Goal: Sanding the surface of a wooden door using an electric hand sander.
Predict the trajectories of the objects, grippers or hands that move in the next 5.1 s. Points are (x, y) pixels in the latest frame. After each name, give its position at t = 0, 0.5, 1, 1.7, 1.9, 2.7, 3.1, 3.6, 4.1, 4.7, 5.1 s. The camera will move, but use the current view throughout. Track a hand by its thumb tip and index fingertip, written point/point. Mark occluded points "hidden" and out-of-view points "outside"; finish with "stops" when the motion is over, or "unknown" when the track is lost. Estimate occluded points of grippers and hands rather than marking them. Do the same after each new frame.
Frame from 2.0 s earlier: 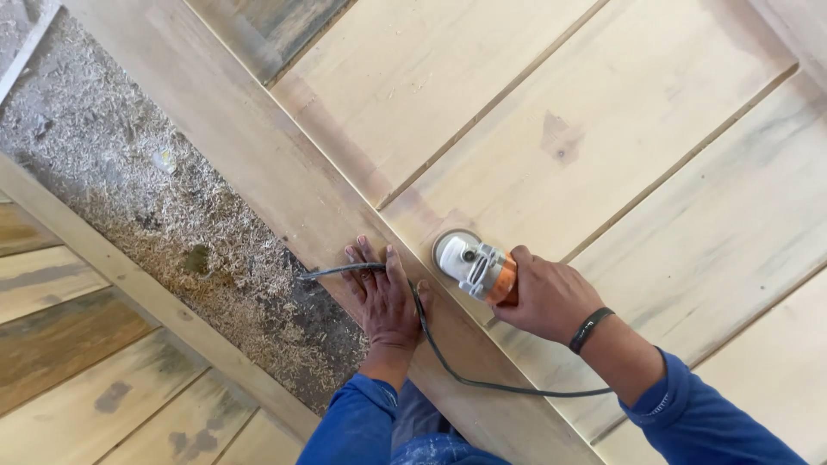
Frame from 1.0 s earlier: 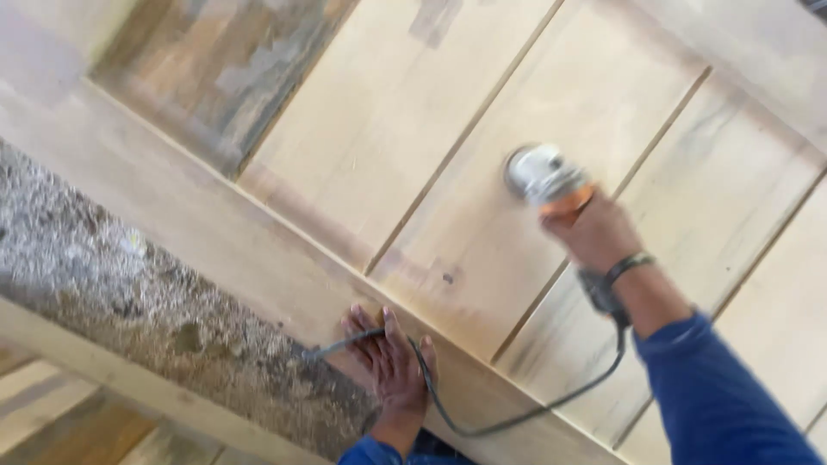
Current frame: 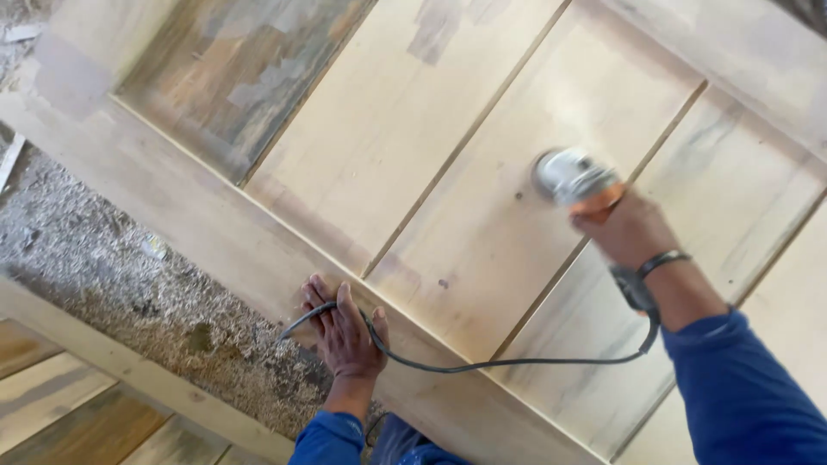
orange and silver corded electric sander: (594, 199) (499, 260) (465, 285) (517, 227) (460, 268) (476, 227) (527, 166) (452, 260) (476, 254) (421, 280) (481, 243)
right hand: (571, 221)/(606, 201) (489, 285)/(519, 257) (470, 312)/(486, 275) (502, 251)/(534, 225) (455, 294)/(479, 260) (480, 255)/(494, 217) (518, 198)/(544, 164) (456, 281)/(476, 245) (478, 287)/(492, 250) (425, 307)/(440, 269) (485, 270)/(497, 235)

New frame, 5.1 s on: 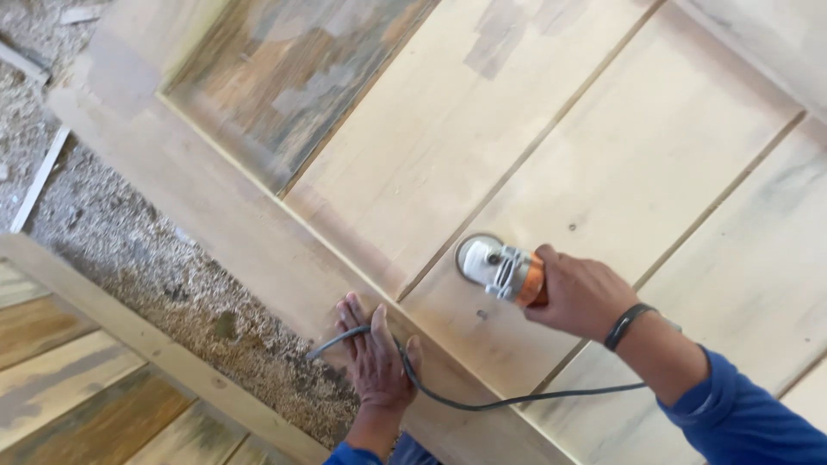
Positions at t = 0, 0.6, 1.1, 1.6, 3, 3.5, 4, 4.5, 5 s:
orange and silver corded electric sander: (523, 278) (656, 135) (695, 63) (665, 73) (690, 43) (634, 101) (615, 158) (690, 55) (735, 82)
left hand: (415, 336)/(378, 304) (474, 222)/(439, 189) (469, 223)/(438, 190) stops
right hand: (526, 307)/(540, 271) (633, 166)/(668, 136) (664, 79)/(690, 68) (637, 97)/(660, 90) (658, 67)/(689, 50) (616, 130)/(646, 102) (610, 192)/(633, 159) (656, 75)/(691, 65) (700, 95)/(722, 93)

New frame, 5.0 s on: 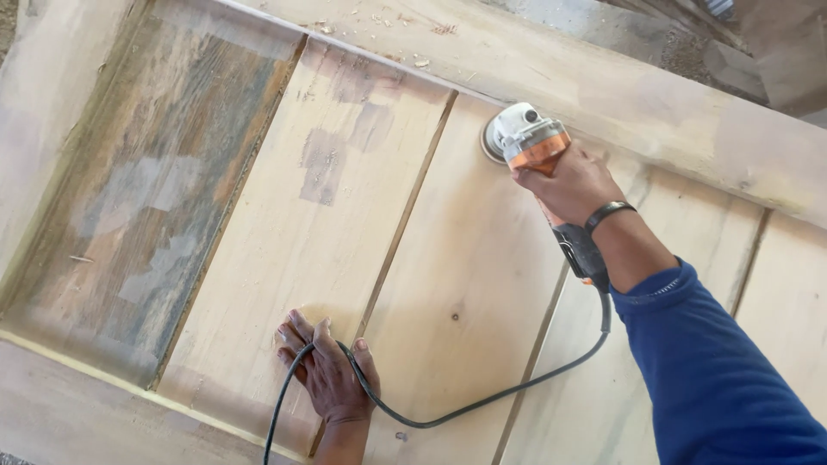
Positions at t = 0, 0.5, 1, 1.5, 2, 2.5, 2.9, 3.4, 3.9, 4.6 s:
orange and silver corded electric sander: (541, 154) (614, 185) (616, 246) (538, 343) (557, 234) (550, 208) (507, 307) (506, 270) (529, 168) (437, 320)
left hand: (360, 342)/(322, 319) (356, 338)/(319, 318) (357, 341)/(323, 319) (369, 381)/(340, 350) (378, 385)/(346, 353) (378, 384)/(343, 355) (376, 385)/(342, 353) (375, 388)/(342, 358) (377, 388)/(342, 358) (375, 390)/(333, 357)
right hand: (517, 173)/(539, 161) (585, 203)/(603, 196) (593, 263)/(621, 243) (532, 372)/(559, 343) (539, 261)/(575, 239) (529, 229)/(557, 207) (505, 336)/(529, 302) (504, 303)/(523, 269) (511, 197)/(544, 174) (450, 346)/(463, 304)

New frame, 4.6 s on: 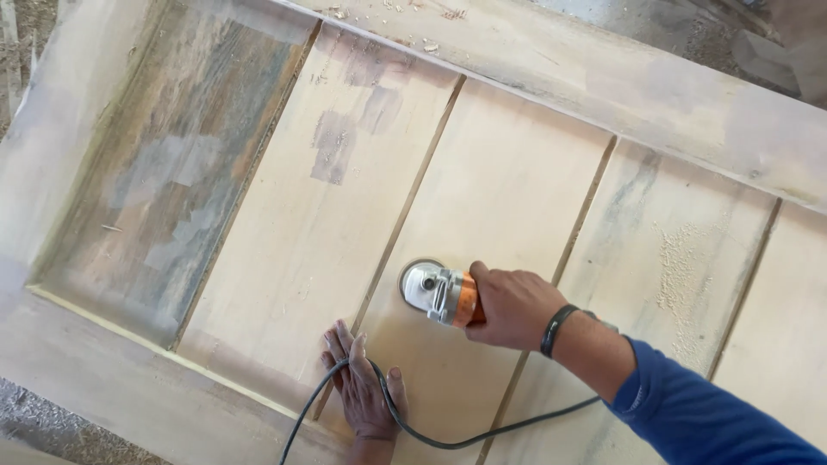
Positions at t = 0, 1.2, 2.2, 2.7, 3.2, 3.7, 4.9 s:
orange and silver corded electric sander: (459, 298) (446, 264) (521, 139) (578, 150) (488, 328) (504, 404) outside
left hand: (396, 364)/(356, 332) (392, 366)/(352, 334) (433, 346)/(392, 312) (428, 350)/(394, 316) (373, 416)/(356, 367) (335, 439)/(311, 402) outside
right hand: (471, 324)/(484, 284) (456, 293)/(470, 252) (506, 180)/(530, 146) (555, 175)/(584, 147) (490, 361)/(508, 322) (490, 436)/(513, 400) outside

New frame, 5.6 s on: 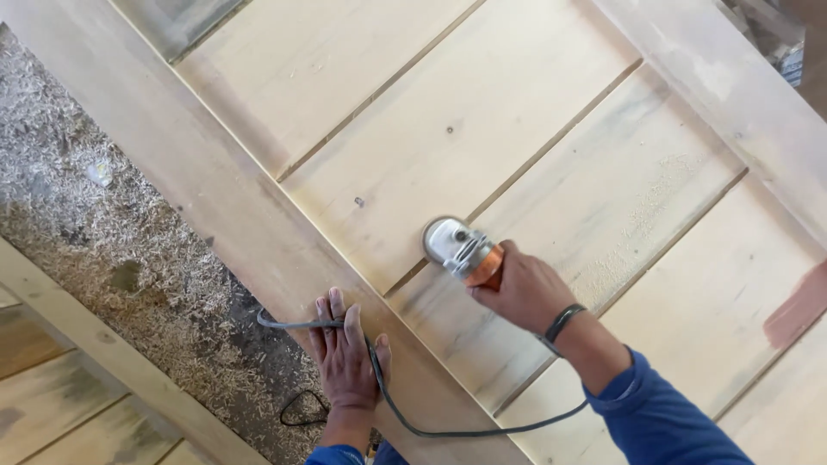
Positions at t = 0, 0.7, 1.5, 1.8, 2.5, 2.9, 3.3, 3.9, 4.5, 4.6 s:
orange and silver corded electric sander: (481, 265) (522, 195) (453, 341) (494, 388) (530, 440) (584, 367) (642, 276) (621, 258) (491, 362) (487, 359)
left hand: (384, 337)/(353, 303) (389, 341)/(355, 308) (382, 348)/(351, 318) (380, 352)/(348, 319) (393, 349)/(358, 313) (413, 346)/(376, 309) (413, 348)/(377, 312) (411, 353)/(377, 315) (405, 355)/(372, 317) (405, 356)/(373, 317)
right hand: (474, 289)/(502, 257) (503, 217)/(534, 199) (450, 369)/(476, 336) (484, 413)/(511, 376) (516, 457)/(548, 425) (565, 383)/(596, 365) (618, 292)/(655, 282) (600, 273)/(635, 263) (493, 389)/(515, 354) (492, 386)/(512, 350)

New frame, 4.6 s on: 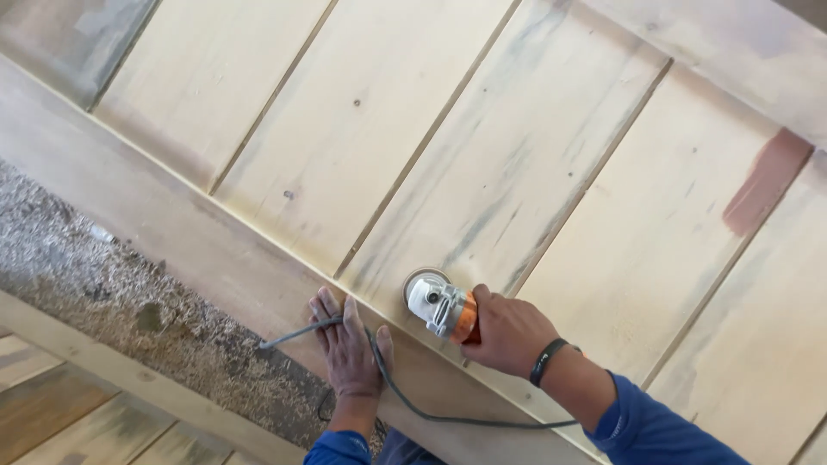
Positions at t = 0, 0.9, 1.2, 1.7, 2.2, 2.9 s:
orange and silver corded electric sander: (459, 315) (566, 64) (509, 118) (452, 230) (493, 251) (401, 288)
right hand: (467, 340)/(484, 302) (542, 88)/(572, 79) (494, 145)/(532, 121) (451, 258)/(477, 226) (489, 276)/(512, 246) (412, 315)/(428, 275)

